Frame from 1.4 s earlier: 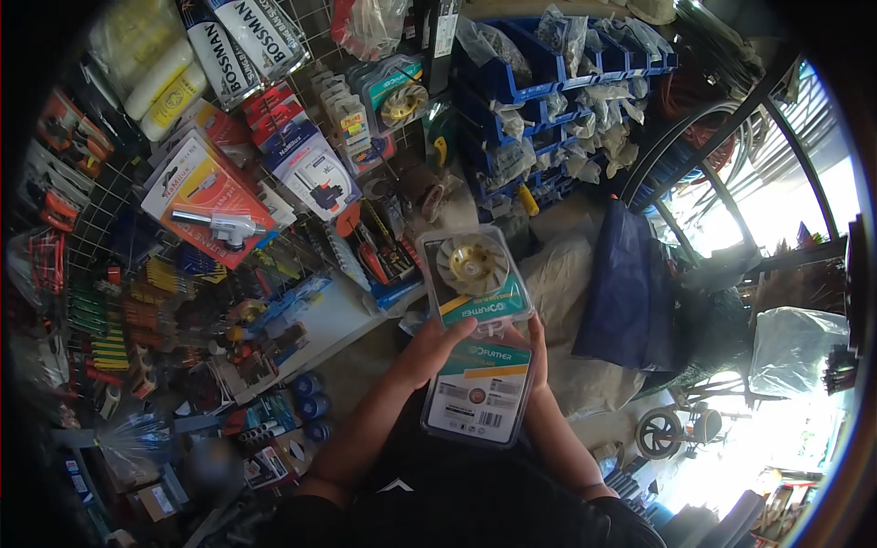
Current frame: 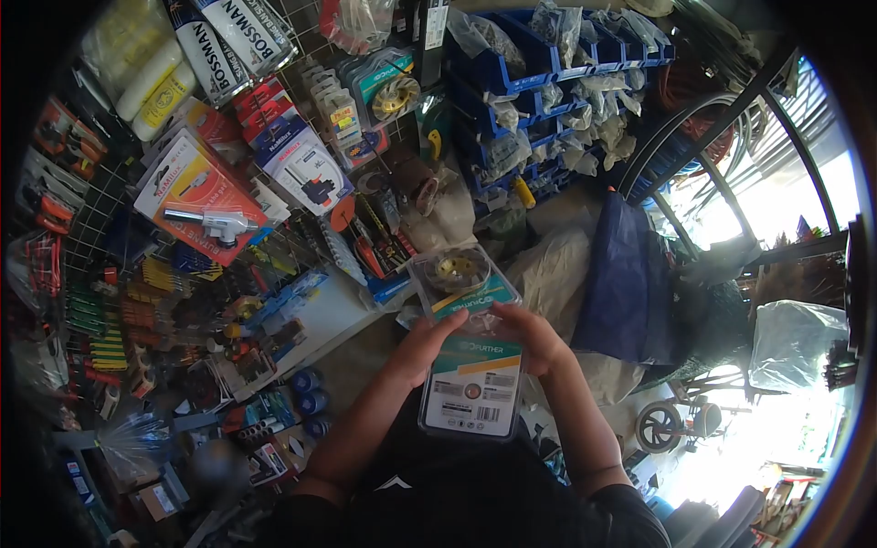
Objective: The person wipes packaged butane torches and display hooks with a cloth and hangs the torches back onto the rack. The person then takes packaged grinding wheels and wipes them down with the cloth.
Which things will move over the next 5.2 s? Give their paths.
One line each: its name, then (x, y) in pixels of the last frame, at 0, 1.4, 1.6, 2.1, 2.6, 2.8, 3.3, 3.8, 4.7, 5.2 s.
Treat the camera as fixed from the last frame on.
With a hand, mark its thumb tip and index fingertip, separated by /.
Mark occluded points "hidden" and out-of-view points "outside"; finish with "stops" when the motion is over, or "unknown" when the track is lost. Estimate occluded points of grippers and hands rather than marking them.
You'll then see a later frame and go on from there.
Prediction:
bunch of packaged grinding wheels: (470, 348) (478, 362) (479, 360) (477, 357) (489, 359) (486, 355) (494, 359) (485, 342) (471, 348) (476, 354)
orange cloth: hidden (391, 377) (390, 370) (456, 404) (438, 350) (450, 388) (437, 337) (484, 378) (415, 396) (421, 375)
left hand: (461, 311)/(474, 307) (370, 370)/(398, 353) (407, 416)/(415, 394) (445, 444)/(468, 429) (451, 399)/(474, 377) (453, 436)/(472, 424) (449, 386)/(465, 369) (489, 419)/(517, 410) (481, 421)/(503, 409) (439, 396)/(453, 377)
right hand: (500, 301)/(470, 313) (521, 312)/(484, 306) (523, 313)/(485, 305) (515, 317)/(473, 313) (517, 324)/(477, 323) (526, 322)/(494, 312) (524, 323)/(493, 315) (528, 321)/(505, 318) (501, 324)/(474, 321) (504, 323)/(475, 321)

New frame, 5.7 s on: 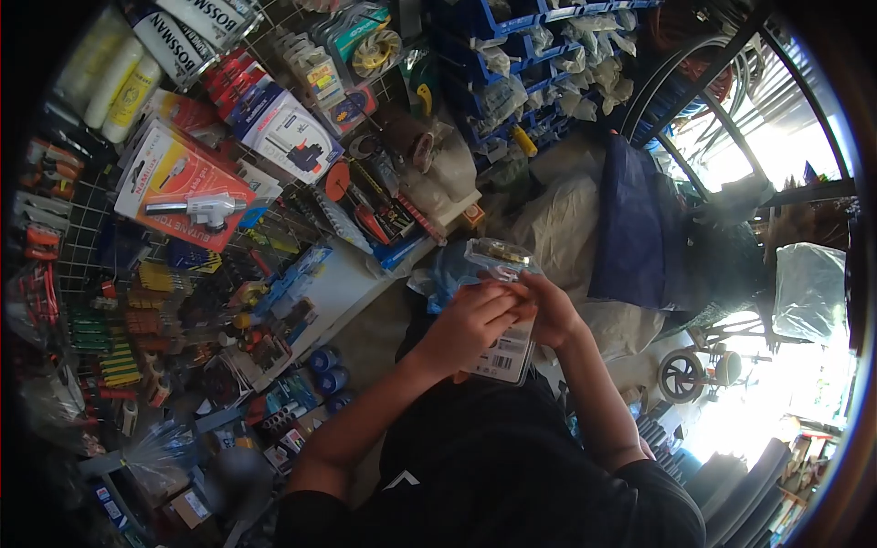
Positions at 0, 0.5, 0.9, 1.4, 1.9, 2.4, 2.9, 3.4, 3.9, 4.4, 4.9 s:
bunch of packaged grinding wheels: (507, 329) (504, 290) (503, 266) (506, 261) (498, 262) (490, 244) (478, 245) (479, 270) (481, 311) (489, 329) (453, 318)
orange cloth: (496, 293) (568, 337) (546, 312) (521, 317) (509, 320) (504, 317) (496, 317) (485, 325) (547, 300) (570, 303) (489, 252)
left hand: (503, 331)/(522, 315) (549, 376)/(563, 351) (505, 342)/(508, 325) (446, 295)/(463, 301) (451, 239)/(459, 251) (467, 247)/(469, 229) (462, 261)/(474, 238) (465, 281)/(470, 264) (448, 258)/(469, 260) (472, 300)/(464, 293) (437, 258)/(433, 260)
right hand: (525, 276)/(493, 276) (536, 267)/(508, 264) (531, 292)/(509, 278) (530, 266)/(503, 267) (522, 264)/(496, 268) (517, 259)/(492, 275) (526, 254)/(502, 267) (508, 323)/(513, 291) (542, 303)/(542, 288) (581, 291)/(581, 279) (494, 333)/(482, 299)

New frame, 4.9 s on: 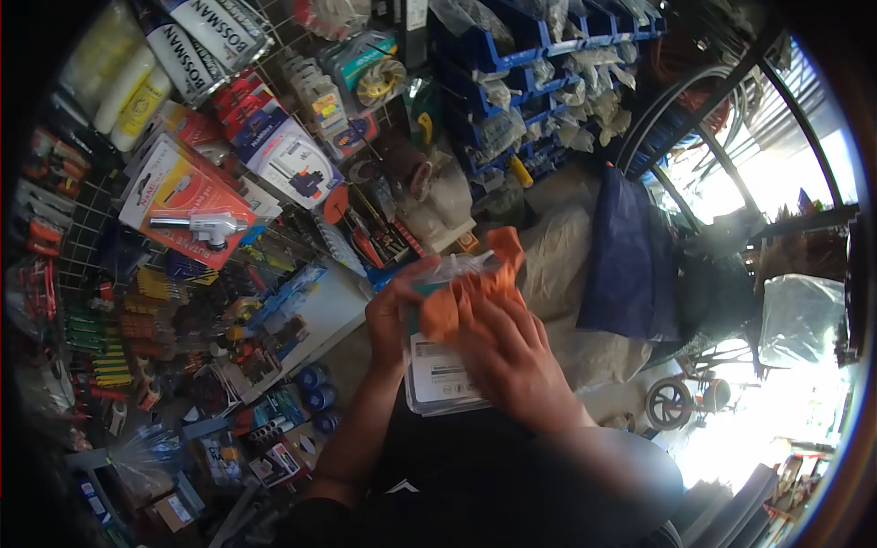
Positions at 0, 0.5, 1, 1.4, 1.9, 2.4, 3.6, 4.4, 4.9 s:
bunch of packaged grinding wheels: (441, 351) (450, 325) (464, 326) (491, 342) (501, 331) (554, 300) (568, 330) (563, 351) (553, 357)
orange cloth: (477, 292) (483, 319) (515, 378) (541, 323) (558, 307) (551, 337) (532, 396) (525, 414) (517, 414)
left hand: (429, 294)/(424, 295) (426, 301)/(422, 311) (450, 311)/(425, 308) (480, 329)/(456, 323) (431, 312)/(423, 251) (471, 259)/(476, 249) (497, 295)/(502, 279) (476, 326)/(464, 313) (482, 340)/(483, 328)
right hand: (478, 368)/(468, 336) (487, 361)/(471, 324) (544, 360)/(537, 342) (540, 329)/(525, 300) (549, 315)/(546, 289) (590, 304)/(575, 304) (556, 326)/(532, 329) (532, 357)/(510, 361) (503, 375)/(483, 379)

